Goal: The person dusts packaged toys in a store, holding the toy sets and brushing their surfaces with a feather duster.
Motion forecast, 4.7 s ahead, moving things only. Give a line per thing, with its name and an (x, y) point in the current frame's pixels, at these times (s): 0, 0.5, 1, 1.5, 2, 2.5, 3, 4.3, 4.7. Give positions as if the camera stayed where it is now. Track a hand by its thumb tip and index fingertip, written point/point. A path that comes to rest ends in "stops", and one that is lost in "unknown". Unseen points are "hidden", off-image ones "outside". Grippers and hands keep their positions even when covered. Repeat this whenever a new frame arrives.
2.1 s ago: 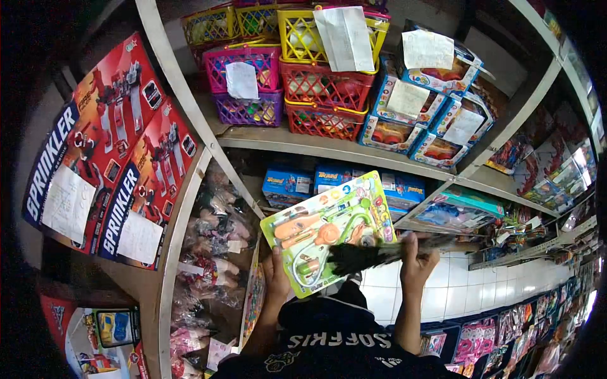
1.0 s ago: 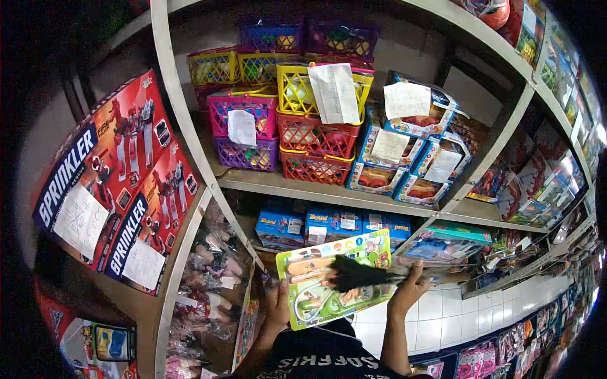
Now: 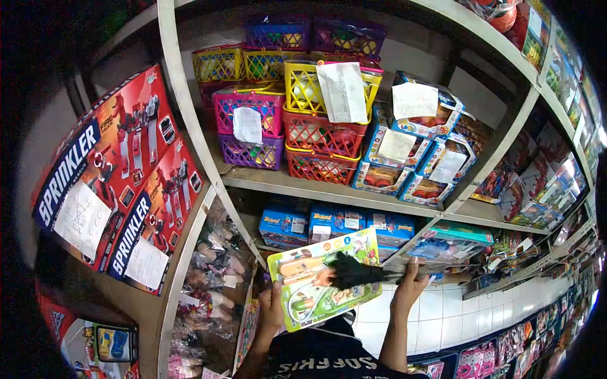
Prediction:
green toy doctor set pack: (325, 278) (328, 286) (349, 286) (380, 293) (394, 290) (398, 288) (419, 286) (457, 328) (449, 330)
black feather duster: (373, 273) (367, 291) (394, 284) (420, 295) (443, 289) (460, 278) (466, 289) (478, 357) (482, 353)
left hand: (277, 286)/(285, 282) (278, 292)/(289, 300) (303, 291)/(311, 291) (337, 296)/(337, 304) (350, 296)/(360, 297) (358, 298)/(364, 300) (383, 292)/(384, 293) (452, 297)/(447, 304) (444, 301)/(436, 303)
right hand: (414, 260)/(411, 261) (403, 262)/(402, 265) (431, 265)/(428, 270) (459, 276)/(453, 278) (477, 277)/(465, 285) (490, 277)/(479, 286) (494, 281)/(483, 288) (500, 350)/(488, 354) (500, 352)/(490, 354)

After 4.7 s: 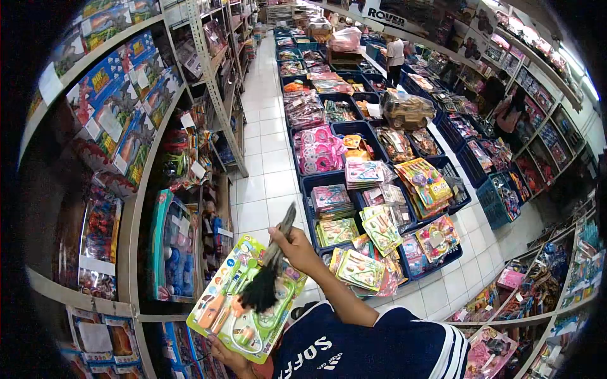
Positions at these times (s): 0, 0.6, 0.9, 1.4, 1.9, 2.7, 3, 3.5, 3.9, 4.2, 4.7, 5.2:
green toy doctor set pack: (247, 299) (224, 344) (229, 371) outside outside outside outside outside outside outside outside outside
black feather duster: (268, 268) (220, 291) (212, 324) outside outside outside outside outside outside outside outside outside
left hand: (209, 337)/(217, 326) outside/(223, 373) outside outside outside outside outside outside outside outside outside outside
right hand: (271, 232)/(274, 244) (218, 254)/(230, 264) (188, 285)/(201, 293) (212, 369)/(223, 368) outside outside outside outside outside outside outside outside

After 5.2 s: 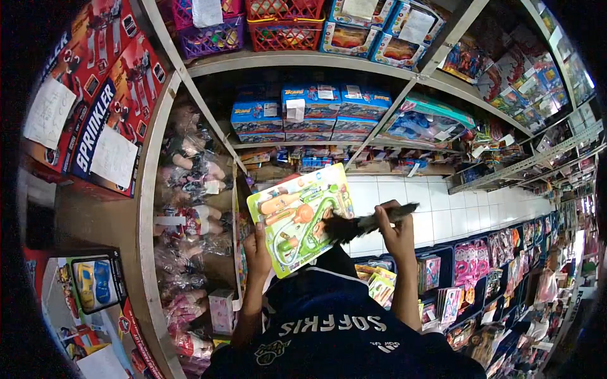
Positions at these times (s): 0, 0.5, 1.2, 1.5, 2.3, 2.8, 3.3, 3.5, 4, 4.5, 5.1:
green toy doctor set pack: (303, 217) (303, 209) (374, 181) (420, 166) (431, 172) (421, 166) (401, 167) (383, 164) (321, 175) (341, 172) (376, 202)
black feather duster: (365, 224) (370, 208) (425, 180) (444, 171) (461, 167) (450, 157) (419, 160) (407, 152) (349, 135) (350, 120) (376, 145)
left hand: (260, 226)/(271, 227) (257, 221)/(270, 222) (323, 180)/(328, 191) (380, 161)/(382, 166) (405, 165)/(402, 178) (396, 163)/(393, 177) (374, 168)/(369, 181) (351, 169)/(352, 177) (295, 195)/(305, 200) (335, 216)/(345, 210) (389, 249)/(380, 235)
right hand: (380, 208)/(380, 214) (386, 199)/(386, 204) (439, 170)/(436, 177) (458, 161)/(453, 168) (464, 165)/(466, 166) (456, 153)/(455, 156) (434, 152)/(434, 154) (428, 141)/(428, 143) (368, 119)/(367, 122) (358, 100)/(359, 104) (368, 112)/(365, 113)

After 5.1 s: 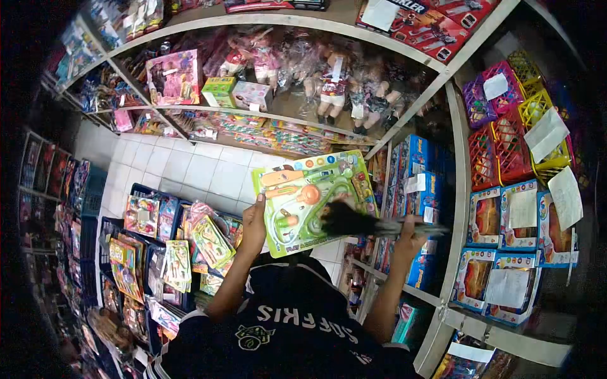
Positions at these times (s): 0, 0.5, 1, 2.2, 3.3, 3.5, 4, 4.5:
green toy doctor set pack: (314, 199) (220, 246) (188, 323) (229, 294) (220, 288) stops
black feather duster: (372, 226) (277, 232) (227, 329) (222, 294) (221, 288) (228, 281) (230, 274) (225, 273)
left hand: (262, 198)/(278, 204) (174, 300)/(187, 298) (185, 367)/(185, 360) (271, 325)/(262, 332) (256, 320)/(252, 325) (252, 319)/(247, 323) stops
right hand: (409, 216)/(407, 220) (311, 220)/(307, 216) (205, 319)/(207, 317) (222, 300)/(222, 296) (217, 289)/(217, 285) (219, 270)/(221, 269) (221, 256)/(224, 256) (219, 258)/(221, 258)

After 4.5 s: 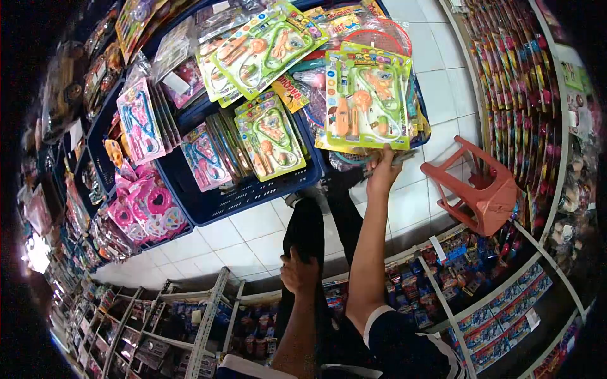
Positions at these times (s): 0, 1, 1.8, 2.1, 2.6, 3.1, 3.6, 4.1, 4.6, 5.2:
black feather duster: (362, 174) hidden outside hidden outside outside hidden hidden hidden hidden
green toy doctor set pack: (367, 99) hidden (541, 333) (546, 354) (529, 360) (517, 378) (524, 375) (527, 377) (525, 376) (539, 354)
left hand: (309, 259)/(290, 251) (198, 368)/(235, 321) unknown

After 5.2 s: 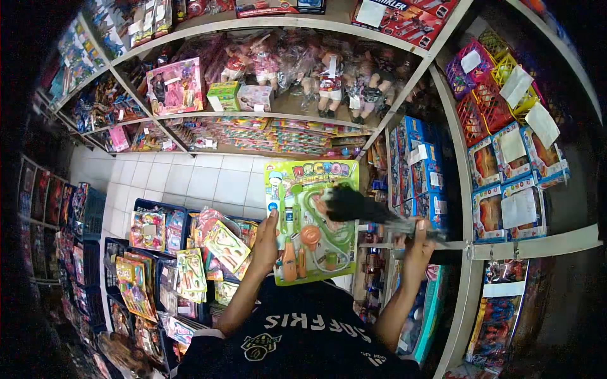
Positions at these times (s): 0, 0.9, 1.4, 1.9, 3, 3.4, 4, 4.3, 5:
black feather duster: (377, 214) (346, 138) (333, 119) (313, 116) (333, 135) (329, 115) (336, 128) (351, 142) (375, 190)
green toy doctor set pack: (312, 222) (292, 133) (282, 121) (287, 117) (300, 121) (307, 129) (294, 122) (303, 129) (326, 168)
left hand: (273, 214)/(279, 219) (256, 122)/(265, 134) (249, 111)/(256, 124) (255, 105)/(270, 119) (270, 112)/(278, 122) (292, 147)/(277, 123) (259, 107)/(273, 122) (267, 113)/(283, 127) (297, 153)/(294, 163)
right hand: (420, 222)/(408, 226) (384, 129)/(377, 135) (370, 108)/(366, 114) (343, 107)/(342, 112) (367, 125)/(367, 128) (361, 116)/(359, 123) (371, 121)/(369, 128) (388, 133)/(383, 139) (409, 176)/(403, 183)

